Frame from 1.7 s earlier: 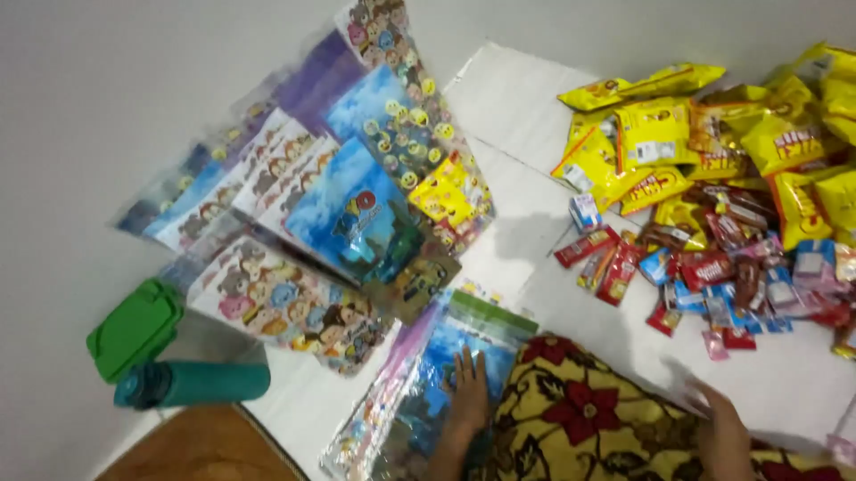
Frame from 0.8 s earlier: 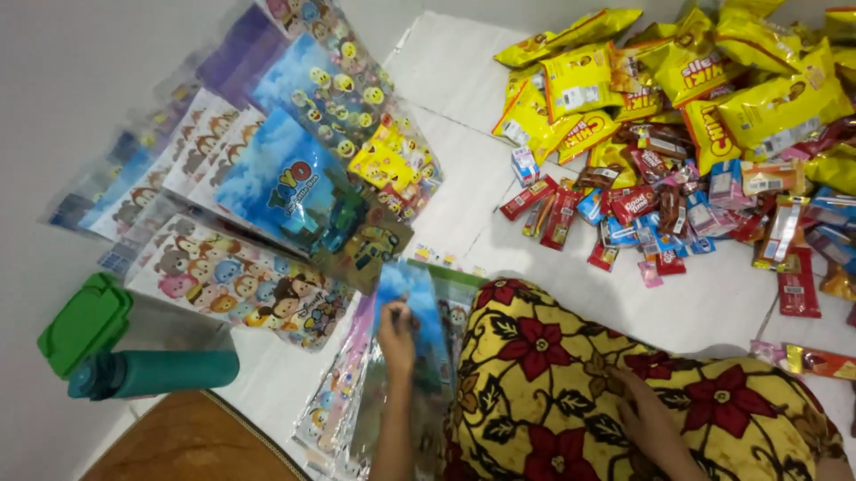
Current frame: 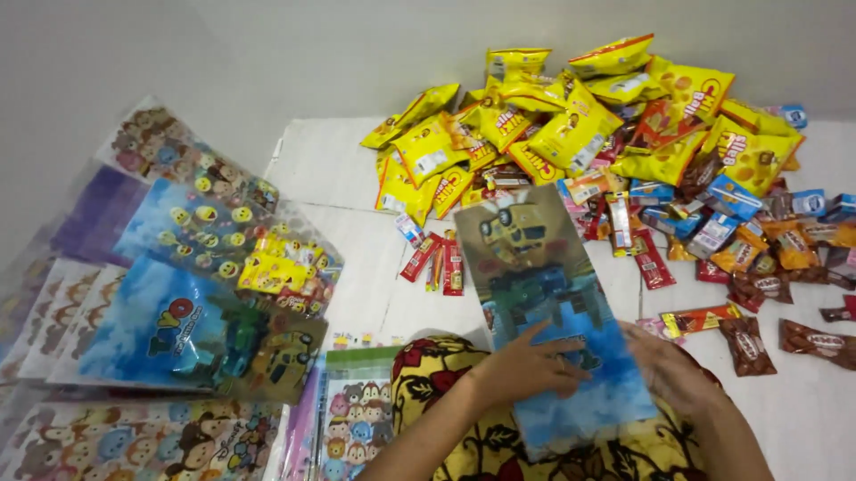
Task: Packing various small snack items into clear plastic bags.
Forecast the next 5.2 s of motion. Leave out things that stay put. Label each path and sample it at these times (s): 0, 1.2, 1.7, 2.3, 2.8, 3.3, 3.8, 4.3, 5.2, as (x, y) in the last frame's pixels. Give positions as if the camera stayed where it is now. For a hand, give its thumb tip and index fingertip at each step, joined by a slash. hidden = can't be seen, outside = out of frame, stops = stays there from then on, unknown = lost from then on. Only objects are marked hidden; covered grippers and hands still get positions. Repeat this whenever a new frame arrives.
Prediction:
blue Tayo plastic bag: (551, 321) (529, 259) (528, 268) (527, 272) (530, 271) (530, 269) (535, 269) (542, 269) (527, 273)
small pink and blue milk carton: (710, 237) (710, 237) (710, 237) (710, 237) (710, 237) (710, 237) (712, 245) (566, 318) (552, 330)
left hand: (541, 389)/(568, 397) (487, 336)/(501, 314) (477, 317)/(482, 314) (502, 329)/(484, 297) (494, 330)/(506, 333) (505, 336)/(512, 319) (491, 334)/(511, 324) (490, 341)/(512, 318) (500, 344)/(513, 317)
right hand: (630, 343)/(620, 321) (593, 317)/(581, 303) (574, 350)/(564, 344) (566, 331)/(568, 326) (568, 336)/(567, 327) (644, 263)/(658, 247) (704, 259)/(725, 252) (570, 345)/(573, 304) (661, 315)/(665, 287)

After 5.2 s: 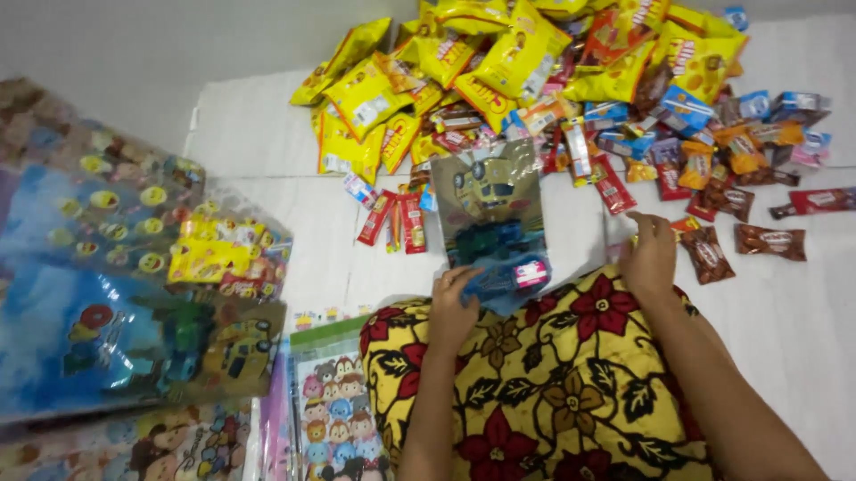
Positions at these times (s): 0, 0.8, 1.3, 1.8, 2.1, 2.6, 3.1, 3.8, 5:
orange-red wafer bar: (675, 228) (585, 249) hidden hidden hidden hidden hidden hidden hidden
brown snack packet: (706, 254) (706, 254) (706, 254) (701, 248) (703, 263) (635, 243) (507, 273) (500, 285) hidden
red and yellow snack sachets: (413, 222) (413, 222) (413, 222) (413, 222) (413, 222) (413, 222) (413, 222) (410, 224) (472, 290)
left hand: (472, 299)/(482, 269) (472, 294)/(474, 263) (475, 293)/(477, 262) (479, 291)/(482, 266) (477, 292)/(482, 265) (477, 290)/(481, 262) (477, 291)/(479, 261) (434, 253)/(431, 242) (454, 307)/(460, 295)
right hand: (628, 243)/(629, 214) (596, 271)/(611, 271) (518, 283)/(524, 257) (672, 264)/(692, 238) (672, 277)/(699, 259) (647, 258)/(670, 231) (512, 274)/(516, 272) (582, 260)/(577, 257) (497, 310)/(502, 293)

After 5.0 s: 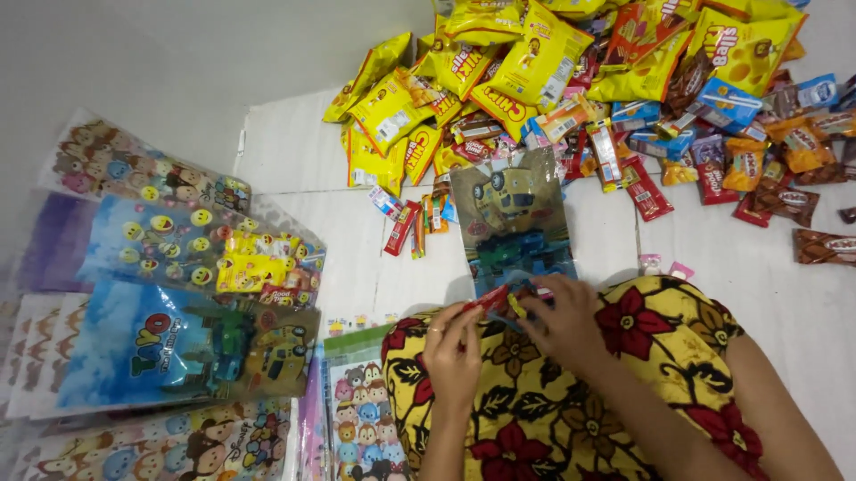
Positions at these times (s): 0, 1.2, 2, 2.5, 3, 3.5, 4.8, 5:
blue Tayo plastic bag: (512, 230) (508, 232) (506, 244) (492, 256) (491, 257) (518, 230) (525, 223) (524, 221)
red and yellow snack sachets: (492, 301) (518, 323) (515, 319) (515, 319) (515, 319) (515, 319) (506, 312) (506, 300)
small pink candy: (649, 263) (649, 263) (646, 244) (615, 260) (578, 280) (533, 304) hidden hidden
brown snack packet: (825, 247) (825, 247) (825, 247) (825, 247) (848, 239) (835, 253) stops
red and purple Good Time packet: outside outside outside outside (846, 212) (826, 219) stops
left hand: (470, 319)/(476, 307) (512, 308)/(505, 282) (479, 334)/(478, 298) (481, 336)/(470, 300) (479, 339)/(475, 304) (488, 328)/(481, 309) (482, 310)/(473, 314) (482, 310)/(474, 314)
right hand: (521, 320)/(525, 304) (531, 286)/(535, 261) (637, 266)/(643, 258) (812, 222)/(843, 190) (792, 242)/(788, 232) (525, 311)/(518, 300) (524, 335)/(529, 325) (527, 315)/(541, 314)

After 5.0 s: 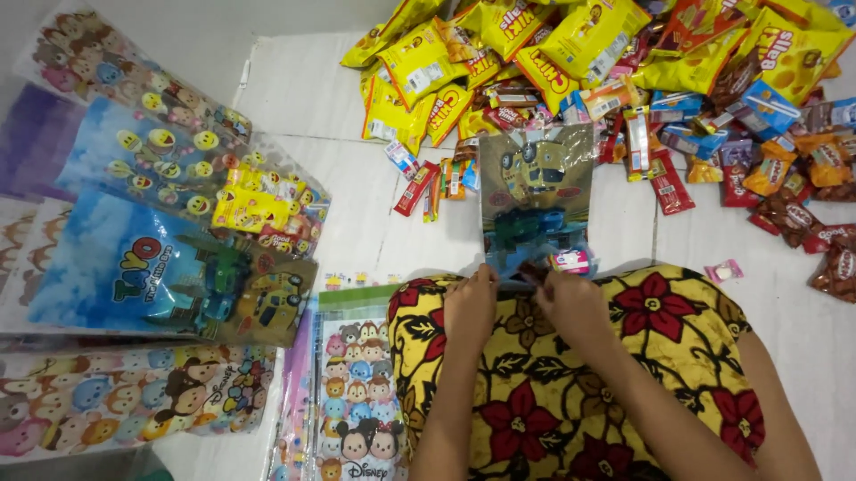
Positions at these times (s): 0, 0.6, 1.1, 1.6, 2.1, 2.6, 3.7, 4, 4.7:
blue Tayo plastic bag: (538, 203) (535, 208) (535, 210) (527, 209) (542, 211) (547, 224) (520, 170) (537, 174) (561, 228)
left hand: (497, 283)/(489, 285) (497, 276)/(491, 274) (487, 281)/(490, 278) (475, 269)/(474, 269) (468, 228)/(464, 225) (442, 194)/(439, 178) (507, 245)/(496, 241) (517, 260)/(505, 241) (495, 259)/(487, 255)
right hand: (537, 295)/(551, 295) (573, 250)/(568, 242) (593, 268)/(589, 264) (594, 262)/(594, 259) (636, 222)/(635, 219) (709, 156)/(696, 165) (553, 258)/(576, 233) (552, 268)/(555, 264) (564, 271)/(570, 252)

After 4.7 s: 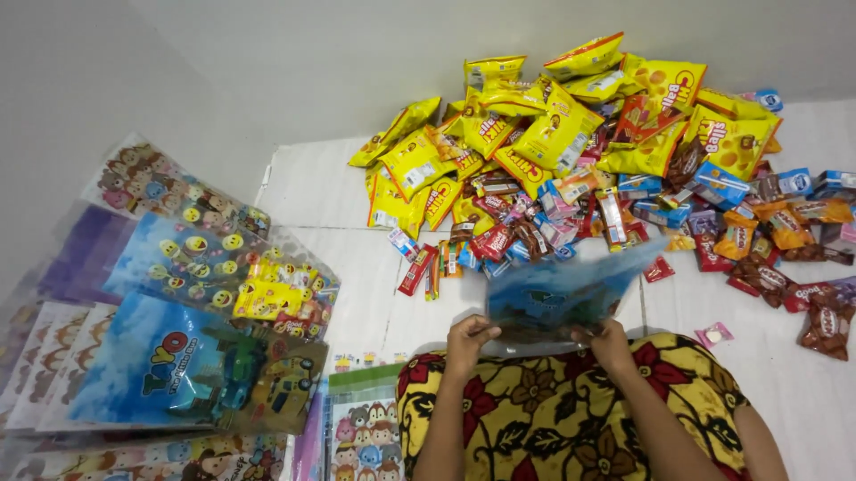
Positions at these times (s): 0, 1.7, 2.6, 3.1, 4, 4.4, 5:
blue Tayo plastic bag: (562, 297) hidden (560, 312) (558, 314) (552, 321) (549, 314) (562, 310)
yellow Chiki Balls bag: (415, 162) (406, 163) (509, 227) (585, 239) (594, 299) (573, 289) (570, 304)
left hand: (502, 330)/(494, 327) (385, 196)/(386, 197) (408, 270)/(410, 266) (470, 281)/(465, 270) (504, 314)/(508, 292) (493, 288)/(498, 272) (526, 296)/(529, 290)

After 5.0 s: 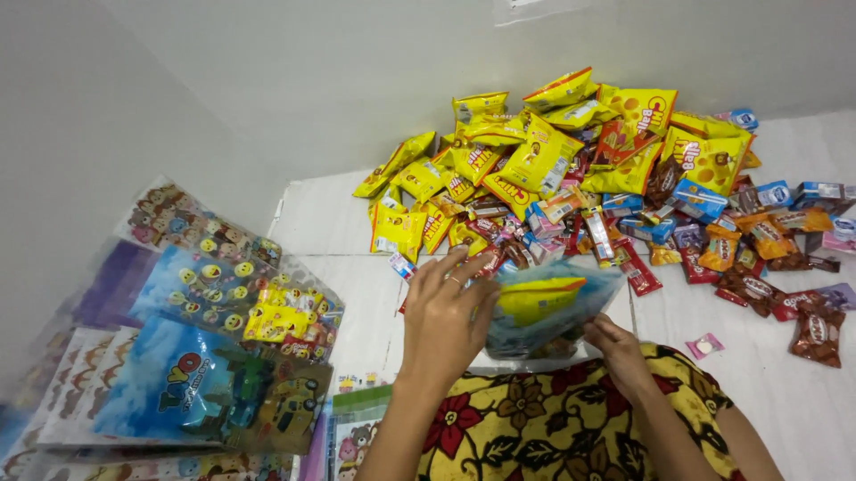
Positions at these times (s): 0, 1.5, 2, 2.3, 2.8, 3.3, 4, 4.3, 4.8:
blue Tayo plastic bag: (546, 314) (242, 200) (211, 221) (219, 229) stops
Disney Tsum Tsum plastic bag: hidden hidden hidden hidden outside outside (560, 279) (552, 295) (542, 293)
left hand: (495, 292)/(498, 287) (257, 227)/(254, 235) (203, 234)/(181, 236) (294, 294)/(292, 284) (366, 474)/(357, 469) (328, 412)/(328, 408) (522, 353)/(526, 345) (497, 345)/(506, 349) (501, 363)/(503, 367)

